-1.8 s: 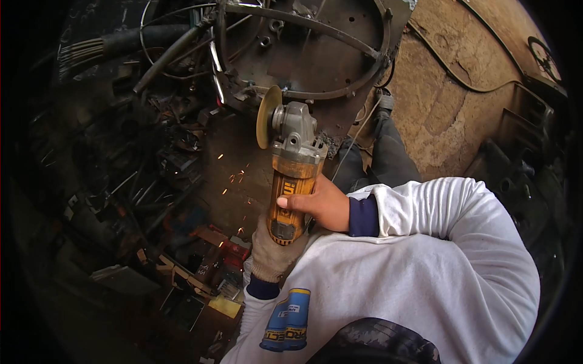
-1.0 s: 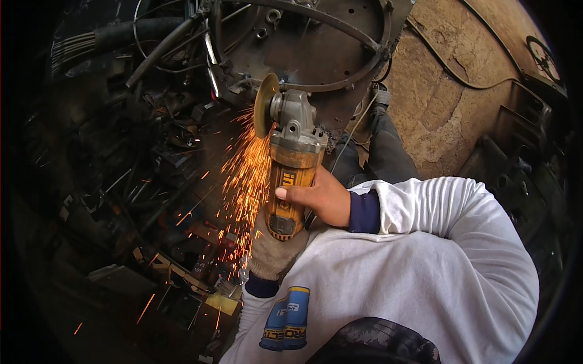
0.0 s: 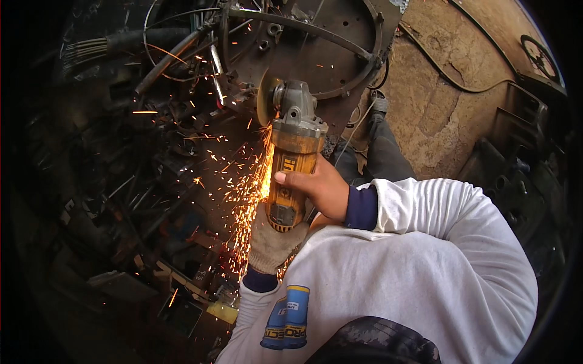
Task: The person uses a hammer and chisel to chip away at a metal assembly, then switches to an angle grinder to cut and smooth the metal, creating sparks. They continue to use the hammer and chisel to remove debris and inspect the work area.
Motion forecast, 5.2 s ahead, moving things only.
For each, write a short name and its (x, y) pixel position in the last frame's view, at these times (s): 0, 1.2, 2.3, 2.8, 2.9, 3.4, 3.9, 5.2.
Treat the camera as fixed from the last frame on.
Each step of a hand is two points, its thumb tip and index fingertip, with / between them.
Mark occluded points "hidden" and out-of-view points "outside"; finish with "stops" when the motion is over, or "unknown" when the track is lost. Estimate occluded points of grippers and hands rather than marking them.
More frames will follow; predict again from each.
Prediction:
orange angle grinder: (295, 146) (294, 152) (276, 167) (256, 147) (271, 126) (329, 150) (326, 160) (323, 144)
left hand: (304, 225)/(272, 201) (303, 226)/(278, 203) (303, 226)/(279, 204) (311, 197)/(292, 166) (327, 197)/(308, 162) (378, 224)/(374, 173) (345, 204)/(358, 170) (330, 176)/(354, 154)
right hand: (280, 177)/(276, 157) (279, 182)/(275, 163) (264, 209)/(266, 177) (252, 222)/(251, 154) (271, 205)/(266, 130) (347, 220)/(367, 159) (371, 234)/(386, 188) (368, 226)/(385, 175)

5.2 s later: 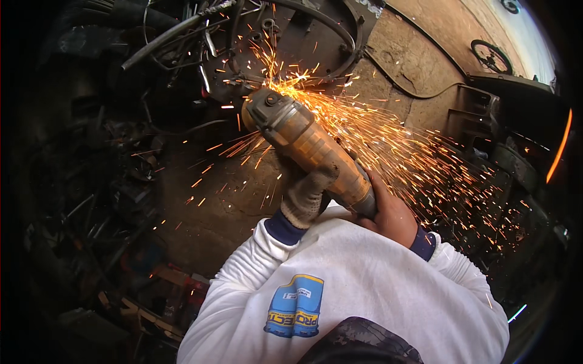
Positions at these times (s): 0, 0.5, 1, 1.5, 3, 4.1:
orange angle grinder: (308, 144) (306, 143) (305, 142) (284, 161) (454, 54) (301, 45)
left hand: (325, 169)/(337, 152) (326, 166)/(335, 146) (322, 164)/(339, 149) (317, 192)/(328, 157) (449, 94)/(442, 64) (304, 24)/(283, 37)
right hand: (360, 219)/(369, 167) (359, 216)/(369, 167) (357, 213)/(366, 163) (348, 224)/(357, 165) (421, 128)/(411, 102) (448, 178)/(446, 180)

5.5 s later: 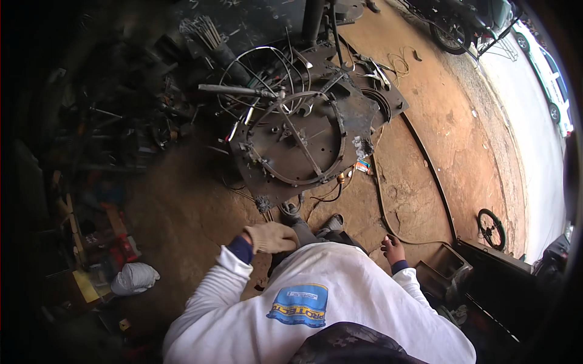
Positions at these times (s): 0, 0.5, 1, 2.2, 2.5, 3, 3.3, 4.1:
metal-handled hammer: (240, 91) (243, 88) (227, 84) (308, 164) (284, 195) (308, 176) (293, 182) (297, 179)
left hand: (293, 241)/(295, 237) (220, 87)/(223, 81) (207, 78)/(211, 76) (290, 209)/(286, 190) (239, 184)/(231, 168) (271, 194)/(258, 172) (272, 193)/(261, 177) (270, 194)/(264, 178)
right hand: (384, 238)/(384, 238) (371, 244)/(374, 244) (367, 238)/(373, 237) (286, 190)/(290, 164) (276, 211)/(280, 204) (297, 176)/(296, 181) (282, 176)/(281, 183) (286, 176)/(283, 183)

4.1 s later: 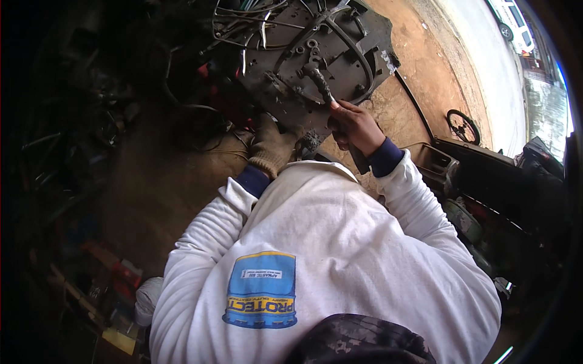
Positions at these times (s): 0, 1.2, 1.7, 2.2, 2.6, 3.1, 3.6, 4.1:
metal-handled hammer: (332, 102) (327, 103) (323, 107) (323, 134) (314, 122) (312, 126) (311, 124) (300, 134)
left hand: (297, 128)/(279, 114) (297, 129)/(282, 115) (297, 131)/(282, 117) (301, 139)/(290, 122) (303, 132)/(293, 125) (299, 129)/(293, 123) (306, 124)/(287, 117) (298, 137)/(292, 120)
right hand: (332, 100)/(326, 109) (325, 96)/(322, 108) (320, 108)/(315, 118) (336, 151)/(341, 137) (327, 141)/(335, 132) (327, 138)/(331, 127) (325, 145)/(331, 132) (314, 151)/(324, 142)

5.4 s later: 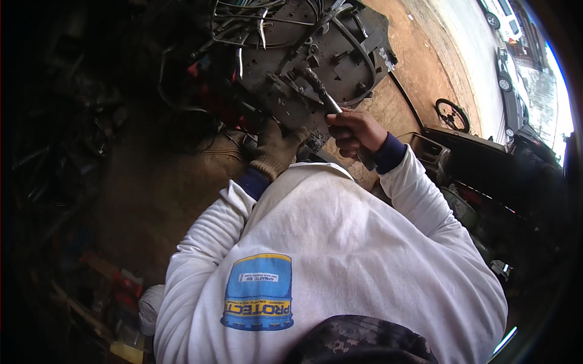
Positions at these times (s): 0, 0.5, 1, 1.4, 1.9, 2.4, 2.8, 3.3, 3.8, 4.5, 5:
metal-handled hammer: (332, 105) (335, 100) (339, 95) (328, 101) (338, 128) (351, 96) (359, 104) stops
left hand: (306, 127)/(298, 123) (304, 127)/(297, 122) (299, 129)/(290, 124) (304, 128)/(295, 123) (257, 122)/(251, 114) (224, 50)/(220, 46) outside outside outside outside (247, 169)/(243, 149)
right hand: (331, 115)/(340, 121) (337, 107)/(347, 117) (339, 103)/(347, 112) (330, 111)/(339, 120) (344, 155)/(343, 151) (353, 116)/(360, 100) (366, 122)/(371, 109) (379, 150)/(383, 139) (384, 158)/(387, 149) (385, 152)/(388, 143) (365, 127)/(370, 112)

